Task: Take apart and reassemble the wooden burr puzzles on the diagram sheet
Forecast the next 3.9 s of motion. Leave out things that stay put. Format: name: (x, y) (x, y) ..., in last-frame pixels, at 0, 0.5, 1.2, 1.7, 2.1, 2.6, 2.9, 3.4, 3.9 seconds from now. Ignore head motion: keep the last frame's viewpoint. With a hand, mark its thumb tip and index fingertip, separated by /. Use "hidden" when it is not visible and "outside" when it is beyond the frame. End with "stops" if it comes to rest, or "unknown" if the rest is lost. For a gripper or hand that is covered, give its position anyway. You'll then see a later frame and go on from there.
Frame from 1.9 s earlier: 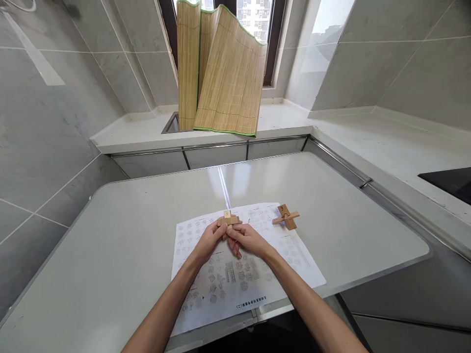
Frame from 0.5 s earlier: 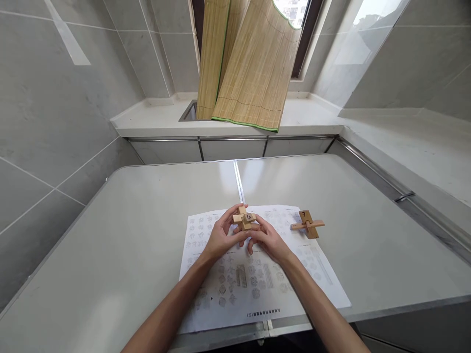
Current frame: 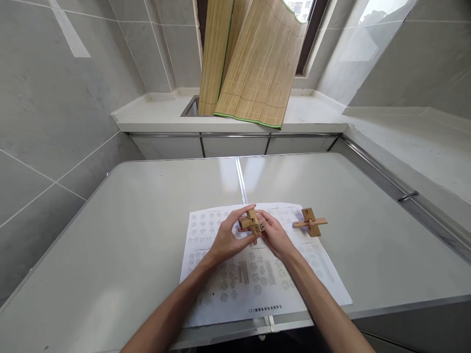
pale notched wooden block: (252, 222) (247, 213) (246, 213) (250, 218) (247, 218) (245, 224) stops
pale notched wooden block: (249, 224) (252, 214) (249, 211) (252, 218) (261, 212) (259, 209) (255, 215) (254, 216) (249, 220)
pale notched wooden key block: (258, 227) (248, 214) (247, 216) (248, 223) (254, 225) (254, 225) (254, 225) (254, 225) (248, 225)
left hand: (260, 236)/(256, 206) (255, 227)/(247, 201) (255, 222)/(242, 199) (256, 227)/(248, 205) (255, 227)/(245, 208) (249, 232)/(238, 221) (247, 233)/(236, 223) (249, 231)/(242, 219) (255, 233)/(246, 217)
right hand: (256, 212)/(248, 215) (257, 211)/(254, 211) (254, 218)/(251, 216) (260, 213)/(258, 219) (271, 208)/(266, 210) (265, 209)/(265, 211) (261, 213)/(264, 216) (261, 217)/(260, 219) (256, 220)/(255, 224)

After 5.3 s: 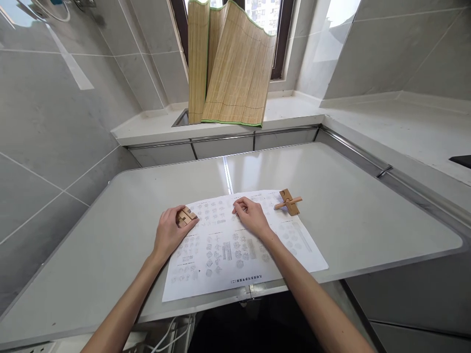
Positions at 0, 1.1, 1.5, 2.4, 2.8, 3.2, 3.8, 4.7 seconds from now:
brown notched wooden slat: (288, 202) (282, 203) (245, 199) (224, 204) (225, 204) (224, 204) (232, 188) (226, 204)
brown slotted wooden slat: (289, 202) (281, 200) (248, 198) (226, 212) (228, 212) (228, 215) (227, 212) (218, 204)
brown notched wooden slat: (288, 201) (282, 201) (244, 197) (219, 213) (221, 212) (221, 211) (224, 203) (215, 204)
left hand: (197, 218)/(187, 208) (234, 241)/(238, 237) (231, 219)/(228, 203) (232, 222)/(223, 198) (232, 223)/(224, 198) (233, 225)/(226, 199) (231, 221)/(221, 197) (206, 198)/(224, 200)
right hand: (236, 204)/(235, 209) (281, 200)/(279, 203) (254, 197)/(251, 204) (230, 201)/(229, 206) (231, 202)/(232, 207) (231, 202)/(233, 206) (241, 189)/(242, 192) (236, 205)/(235, 205)

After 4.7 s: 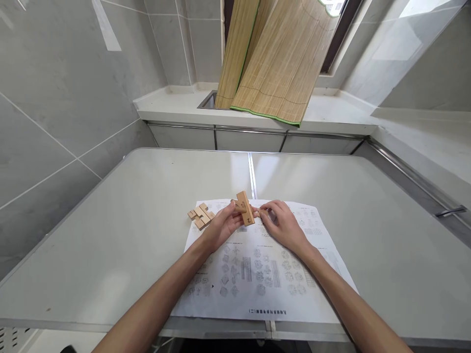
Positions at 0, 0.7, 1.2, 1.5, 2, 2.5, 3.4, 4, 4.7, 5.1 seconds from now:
brown slotted wooden slat: (245, 208) (256, 214) (259, 212) (255, 222) (256, 221) (252, 224) (235, 208) (236, 213) stops
brown notched wooden slat: (241, 207) (259, 208) (261, 207) (262, 217) (261, 217) (272, 216) (263, 197) (261, 206) (260, 209) (256, 212)
left hand: (235, 200)/(253, 205) (262, 228)/(255, 207) (260, 224)/(256, 207) (254, 212)/(262, 218) (259, 218)/(259, 234) (260, 221)/(255, 238) (239, 214)/(237, 202) (235, 220)/(235, 208) (240, 221)/(231, 209) (249, 227)/(240, 212)
right hand: (262, 212)/(260, 211) (255, 224)/(251, 212) (257, 222)/(252, 213) (259, 222)/(251, 215) (256, 222)/(254, 222) (260, 219)/(258, 223) (263, 207)/(264, 213) (267, 206)/(269, 219) (264, 209)/(268, 217) (263, 211)/(263, 216)

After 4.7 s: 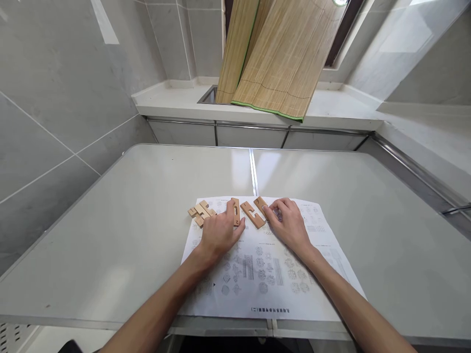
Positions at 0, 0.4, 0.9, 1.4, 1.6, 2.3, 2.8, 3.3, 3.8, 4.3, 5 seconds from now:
pale notched wooden block: (196, 217) (196, 217) (196, 217) (196, 217) (196, 217) (196, 217) (196, 217) (196, 217) (196, 217) (198, 215) (183, 211)
pale notched wooden block: (207, 207) (207, 207) (207, 207) (207, 207) (207, 207) (207, 207) (207, 207) (207, 207) (207, 207) (206, 210) (196, 206)
brown notched wooden slat: (253, 215) (253, 215) (243, 222) (228, 212) (227, 212) (223, 209) stops
brown slotted wooden slat: (235, 211) (235, 212) (237, 218) (228, 217) (225, 216) (215, 215) stops
brown notched wooden slat: (261, 206) (257, 209) (248, 217) (236, 214) (234, 212) (231, 205) stops
left hand: (241, 218)/(232, 205) (250, 224)/(241, 209) (258, 231)/(251, 210) (247, 218)/(236, 203) (245, 215)/(235, 200) (261, 243)/(256, 248) (260, 243)/(256, 248) (260, 243)/(255, 248) (260, 243)/(256, 248) (218, 219)/(208, 199) (205, 216)/(194, 195)
right hand: (265, 206)/(269, 214) (264, 207)/(264, 213) (254, 223)/(249, 220) (256, 221)/(251, 217) (258, 217)/(254, 217) (263, 210)/(263, 213) stops

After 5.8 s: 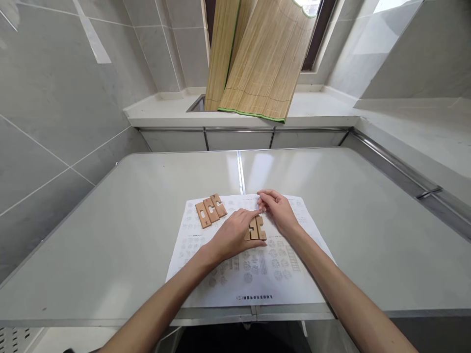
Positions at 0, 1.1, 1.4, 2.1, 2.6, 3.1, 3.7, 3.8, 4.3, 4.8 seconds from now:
pale notched wooden block: (248, 232) (245, 229) (244, 228) (243, 224) (240, 218) (239, 216) (240, 212) (243, 208) (248, 211) (245, 217)
pale notched wooden block: (261, 228) (262, 232) (261, 230) (264, 202) (241, 214) (236, 216) (237, 220) (236, 215) (241, 209) (244, 216)
pale notched wooden key block: (254, 228) (233, 227) stops
left hand: (265, 246)/(265, 213) (255, 245)/(248, 218) (255, 244)/(247, 218) (256, 242)/(244, 214) (254, 233)/(241, 208) (253, 230)/(240, 205) (252, 230)/(239, 200) (251, 227)/(236, 199) (240, 212)/(242, 205) (246, 216)/(247, 212)
right hand: (259, 193)/(257, 195) (257, 216)/(257, 220) (258, 218)/(256, 218) (264, 194)/(260, 196) (247, 209)/(249, 213) (240, 213)/(247, 217) (242, 213)/(249, 223) (242, 211)/(251, 224) (239, 217)/(243, 221) (246, 207)/(248, 211)

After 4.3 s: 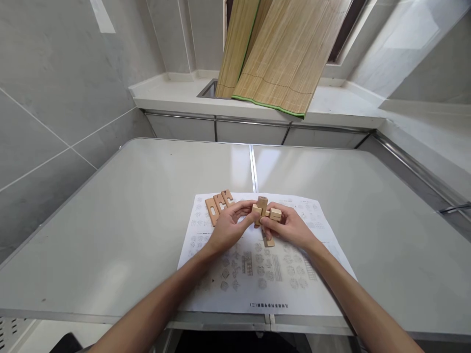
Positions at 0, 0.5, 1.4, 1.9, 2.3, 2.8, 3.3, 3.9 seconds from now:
pale notched wooden block: (268, 213) (264, 219) (265, 221) (260, 216) (260, 216) (254, 209) (253, 208) (256, 211)
pale notched wooden block: (261, 210) (263, 217) (262, 214) (256, 204) (257, 204) (254, 201) (255, 201) (253, 208)
pale notched wooden key block: (269, 238) (269, 238) (269, 238) (270, 242) (269, 222) (267, 205) (263, 206) (256, 207)
left hand: (261, 213)/(261, 205) (266, 218)/(265, 213) (263, 213)/(261, 212) (255, 206)/(252, 201) (256, 206)/(252, 202) (254, 207)/(250, 201) (254, 209)/(251, 205) (263, 222)/(257, 199)
right hand: (259, 219)/(261, 222) (267, 208)/(266, 211) (266, 212)/(262, 208) (259, 221)/(269, 227) (266, 207)/(263, 205) (265, 207)/(271, 207) (261, 211)/(266, 211) (261, 207)/(265, 213)

